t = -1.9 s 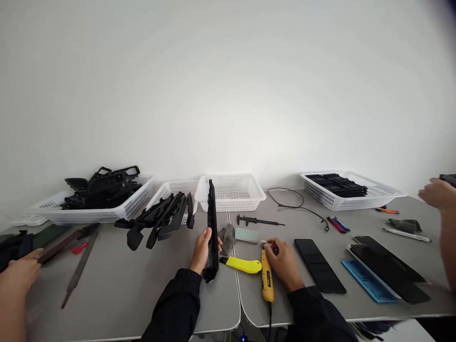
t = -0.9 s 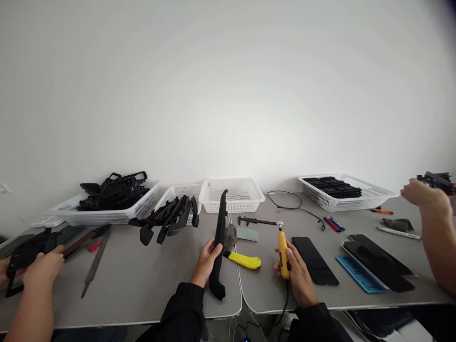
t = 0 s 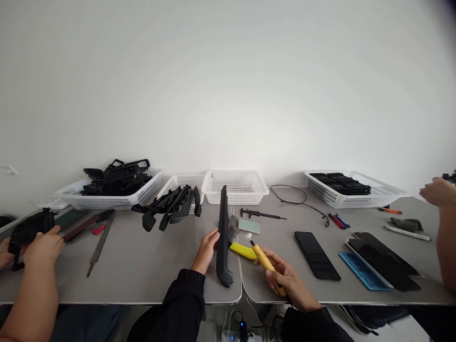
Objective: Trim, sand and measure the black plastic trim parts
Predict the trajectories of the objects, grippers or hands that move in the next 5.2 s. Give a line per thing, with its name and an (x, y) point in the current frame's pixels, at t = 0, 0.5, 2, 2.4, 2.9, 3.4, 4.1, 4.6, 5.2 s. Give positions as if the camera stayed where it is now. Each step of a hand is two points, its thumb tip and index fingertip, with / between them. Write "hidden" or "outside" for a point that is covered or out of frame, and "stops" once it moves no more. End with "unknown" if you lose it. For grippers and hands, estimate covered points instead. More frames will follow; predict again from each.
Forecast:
yellow corded rotary tool: (266, 265) (252, 279) (241, 269) (241, 270) (240, 274) (240, 275) (237, 267) (237, 235) (236, 242)
left hand: (221, 232)/(224, 229) (224, 234)/(226, 234) (224, 233)/(225, 240) stops
right hand: (266, 270)/(259, 247) (252, 283)/(242, 276) (236, 272)/(235, 266) (235, 271)/(235, 264) (233, 272)/(234, 266) (234, 272)/(234, 267) (231, 268)/(232, 262) (232, 231)/(232, 231) (230, 238)/(231, 238)

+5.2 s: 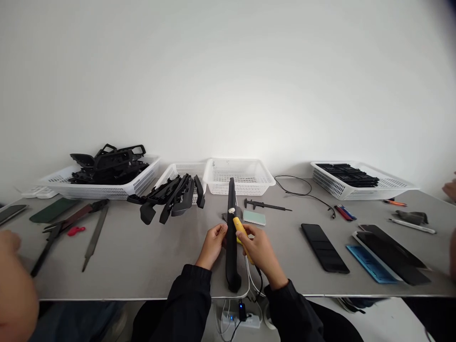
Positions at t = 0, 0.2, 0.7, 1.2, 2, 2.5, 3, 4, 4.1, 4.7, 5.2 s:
long black plastic trim part: (231, 237) (231, 237) (234, 239) (231, 259) (232, 258) (235, 263) (236, 265) (233, 266) (234, 268) (235, 269) (227, 269)
yellow corded rotary tool: (242, 235) (244, 251) (245, 251) (248, 287) (250, 278) (244, 260) (245, 262) (249, 260) (251, 260) (247, 243) (250, 257)
left hand: (228, 224)/(228, 235) (228, 224)/(227, 235) (231, 226)/(229, 237) (223, 221)/(226, 231) (222, 222)/(226, 227) (228, 225)/(228, 232) (228, 225)/(228, 232) (234, 229)/(234, 217) (235, 231)/(236, 219) (234, 232)/(232, 215) (233, 236)/(234, 214)
right hand: (237, 231)/(236, 230) (240, 252)/(238, 250) (233, 254)/(240, 243) (238, 300)/(237, 276) (244, 280)/(244, 271) (237, 257)/(235, 251) (239, 262)/(237, 257) (243, 258)/(241, 249) (245, 257)/(244, 250) (243, 243)/(240, 237) (246, 246)/(245, 230)

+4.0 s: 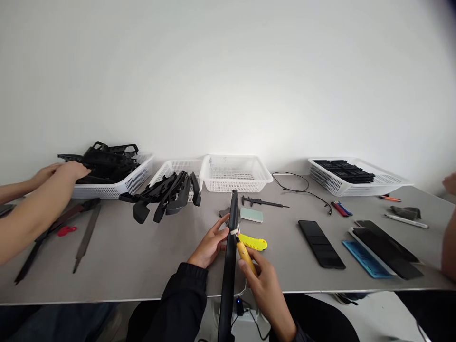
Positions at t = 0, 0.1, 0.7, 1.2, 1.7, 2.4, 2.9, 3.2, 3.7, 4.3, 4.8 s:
long black plastic trim part: (229, 264) (231, 266) (231, 267) (223, 267) (218, 266) (217, 267) stops
yellow corded rotary tool: (246, 258) (247, 258) (243, 241) (247, 255) (249, 259) (251, 261) (251, 262) (251, 259) stops
right hand: (239, 256)/(238, 247) (241, 255)/(240, 247) (239, 242)/(237, 235) (242, 244)/(242, 228) (243, 246)/(239, 232) (246, 245)/(241, 231) (246, 246)/(239, 232) (247, 243)/(241, 231) stops

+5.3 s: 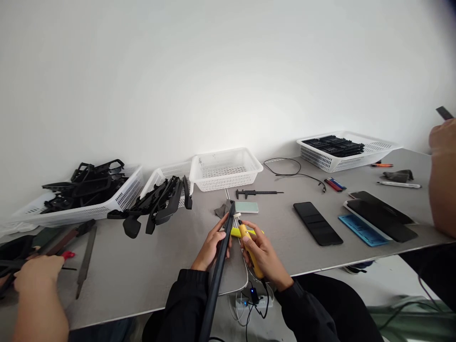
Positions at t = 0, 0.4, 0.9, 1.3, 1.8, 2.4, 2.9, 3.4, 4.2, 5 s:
long black plastic trim part: (218, 270) (218, 270) (219, 270) (219, 270) (219, 271) (219, 270) (220, 270) (220, 270) (231, 270) (231, 270)
yellow corded rotary tool: (250, 250) (250, 248) (251, 248) (251, 249) (251, 249) (252, 249) (253, 250) (251, 250) (250, 272) (258, 308)
left hand: (225, 231)/(227, 214) (227, 233)/(229, 215) (229, 234)/(231, 216) (228, 235)/(230, 216) (228, 235)/(230, 216) (228, 234)/(229, 215) (228, 234)/(230, 216) (228, 232)/(229, 216) (222, 223)/(230, 218) (220, 222)/(228, 218)
right hand: (244, 235)/(240, 221) (245, 233)/(241, 220) (245, 233)/(241, 218) (245, 234)/(241, 221) (244, 234)/(242, 225) (245, 234)/(243, 225) (245, 236)/(245, 227) (244, 236)/(244, 228) (238, 259)/(236, 250) (248, 300)/(243, 285)

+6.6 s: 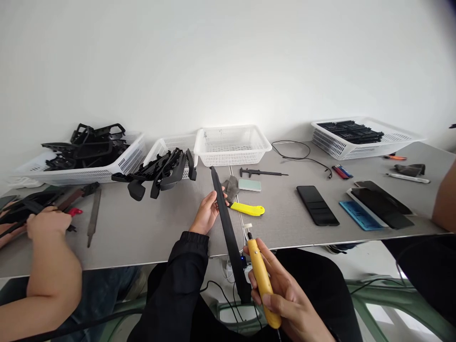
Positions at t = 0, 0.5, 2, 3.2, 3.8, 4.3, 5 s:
long black plastic trim part: (229, 234) (228, 233) (216, 231) (208, 228) (211, 225) (219, 226) (236, 227)
yellow corded rotary tool: (262, 279) (261, 239) (271, 202) (272, 205) stops
gray cloth: (232, 186) (232, 186) (232, 186) (195, 251) (200, 259) (227, 200) (221, 202)
left hand: (216, 190)/(224, 189) (216, 191)/(224, 188) (211, 191)/(216, 188) (203, 190)/(209, 187) (203, 191)/(209, 190) unknown
right hand: (263, 297)/(256, 242) (259, 251)/(260, 214) (272, 200)/(268, 195) (216, 257)/(202, 258) (215, 247)/(200, 228) (239, 205)/(230, 191) (233, 215)/(224, 216)

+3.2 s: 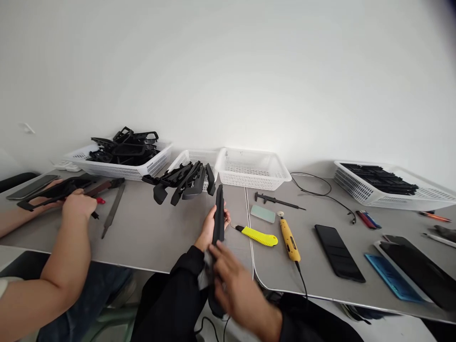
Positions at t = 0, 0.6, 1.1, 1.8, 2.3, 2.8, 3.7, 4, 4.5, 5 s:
long black plastic trim part: (217, 247) (221, 244) (231, 247) (253, 254) (241, 236) (270, 224) (229, 214) (223, 214) (239, 220) (236, 226)
gray cloth: (207, 269) (210, 279) (249, 223) (245, 224) (232, 241) (264, 202) (243, 257) (239, 228) (220, 225) (220, 225)
right hand: (224, 283)/(210, 279) (224, 270)/(213, 245) (260, 232)/(252, 214) (254, 240)/(245, 239) (239, 274)/(232, 251) (267, 220)/(266, 201) (253, 272)/(242, 258) (244, 241)/(233, 233) (237, 269)/(240, 270) (244, 254)/(238, 251)

